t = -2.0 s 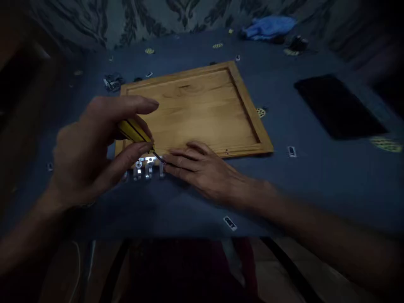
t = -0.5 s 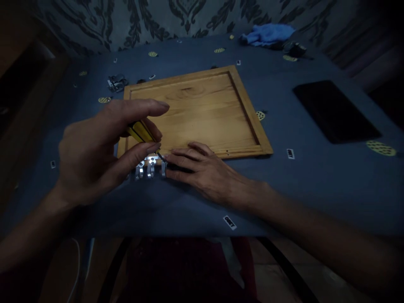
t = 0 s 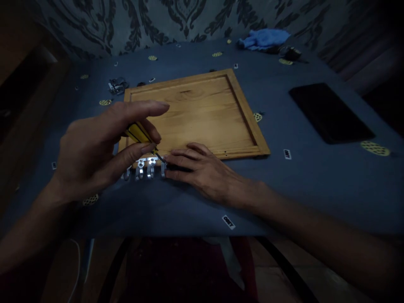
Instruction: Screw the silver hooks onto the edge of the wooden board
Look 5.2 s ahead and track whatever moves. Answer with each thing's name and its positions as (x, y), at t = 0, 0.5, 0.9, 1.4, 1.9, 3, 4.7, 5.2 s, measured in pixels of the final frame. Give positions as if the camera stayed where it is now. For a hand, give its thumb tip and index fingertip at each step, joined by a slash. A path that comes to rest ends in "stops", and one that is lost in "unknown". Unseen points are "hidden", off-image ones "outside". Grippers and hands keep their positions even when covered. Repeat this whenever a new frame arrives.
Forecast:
yellow and black screwdriver: (141, 136) (127, 126) (137, 131) (139, 134) (142, 134) (118, 119) (144, 137) (143, 138)
left hand: (156, 147)/(186, 101) (141, 132)/(150, 81) (152, 139)/(168, 104) (158, 142)/(173, 99) (150, 144)/(166, 93) (137, 133)/(127, 80) (162, 150)/(167, 124) (156, 147)/(168, 122)

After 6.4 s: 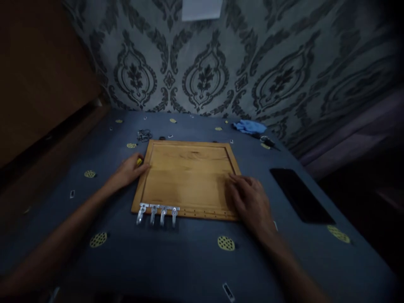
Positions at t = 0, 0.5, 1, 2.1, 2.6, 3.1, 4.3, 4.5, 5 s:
yellow and black screwdriver: (140, 161) (144, 167) (145, 157) (123, 156) (130, 144) (129, 136) (128, 144) (129, 148) (128, 147)
wooden board: (189, 177) (192, 179) (194, 168) (192, 170) (197, 167) stops
left hand: (148, 163)/(143, 160) (150, 169)/(146, 168) (154, 160)/(151, 154) (130, 160)/(128, 157) (138, 148)/(136, 143) (137, 141)/(134, 136) (134, 146)/(130, 141) (135, 150)/(132, 145) (134, 150)/(133, 149)
right hand: (230, 186)/(224, 176) (238, 183)/(233, 177) (235, 172)/(230, 167) stops

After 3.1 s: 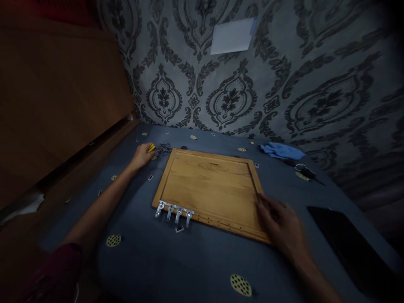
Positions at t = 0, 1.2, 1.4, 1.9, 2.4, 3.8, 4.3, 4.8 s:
yellow and black screwdriver: (151, 148) (150, 155) (150, 159) (150, 158) (166, 171) (191, 197) stops
left hand: (158, 153)/(156, 148) (154, 157)/(152, 152) (155, 161)/(153, 156) (154, 161)/(154, 160) (173, 151)/(173, 161) (193, 188)/(192, 193) (195, 194)/(193, 196) unknown
right hand: (258, 203)/(255, 196) (257, 202)/(255, 196) (257, 202)/(255, 196) (257, 205)/(256, 196) (231, 222)/(221, 215) (197, 238)/(187, 226) stops

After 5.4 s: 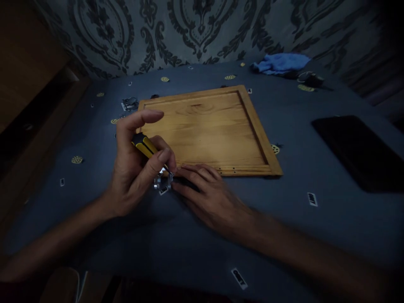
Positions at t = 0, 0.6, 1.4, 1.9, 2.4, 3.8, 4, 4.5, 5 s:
yellow and black screwdriver: (148, 150) (153, 152) (108, 134) (112, 124) (115, 126) (145, 128) (152, 128) (167, 130) (167, 130)
silver metal hook: hidden hidden hidden hidden hidden (185, 146) (194, 141) (178, 119) (185, 171)
left hand: (170, 152)/(165, 125) (172, 150)/(171, 148) (91, 94)/(115, 116) (116, 127)/(117, 114) (119, 129)/(120, 124) (181, 143)/(179, 147) (189, 137)/(187, 140) (175, 114)/(173, 122) (185, 162)/(176, 170)
right hand: (183, 194)/(170, 186) (185, 196)/(170, 186) (184, 194)/(170, 186) (184, 193)/(170, 187) (185, 194)/(169, 187) (184, 194)/(170, 188) (185, 195)/(169, 188) (193, 188)/(177, 180) (193, 191)/(185, 189)

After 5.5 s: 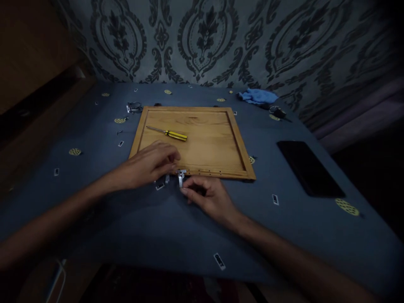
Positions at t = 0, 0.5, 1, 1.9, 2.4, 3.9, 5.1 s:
left hand: (176, 166)/(176, 165) (182, 189)/(178, 174) (180, 185)/(179, 174) (179, 184)/(179, 172) (181, 188)/(176, 172) (185, 185)/(181, 172) (184, 185)/(182, 172)
right hand: (180, 188)/(183, 194) (178, 185)/(181, 190) (183, 181)/(180, 188) (192, 184)/(179, 176) (191, 185)/(179, 177) (193, 182)/(181, 177) (191, 185)/(179, 178)

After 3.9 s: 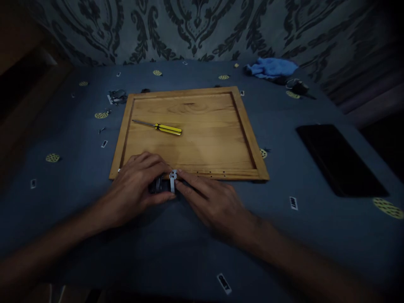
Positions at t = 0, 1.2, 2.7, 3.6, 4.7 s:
left hand: (178, 192)/(173, 176) (178, 193)/(175, 176) (176, 194)/(174, 176) (165, 197)/(164, 174) (176, 194)/(171, 174)

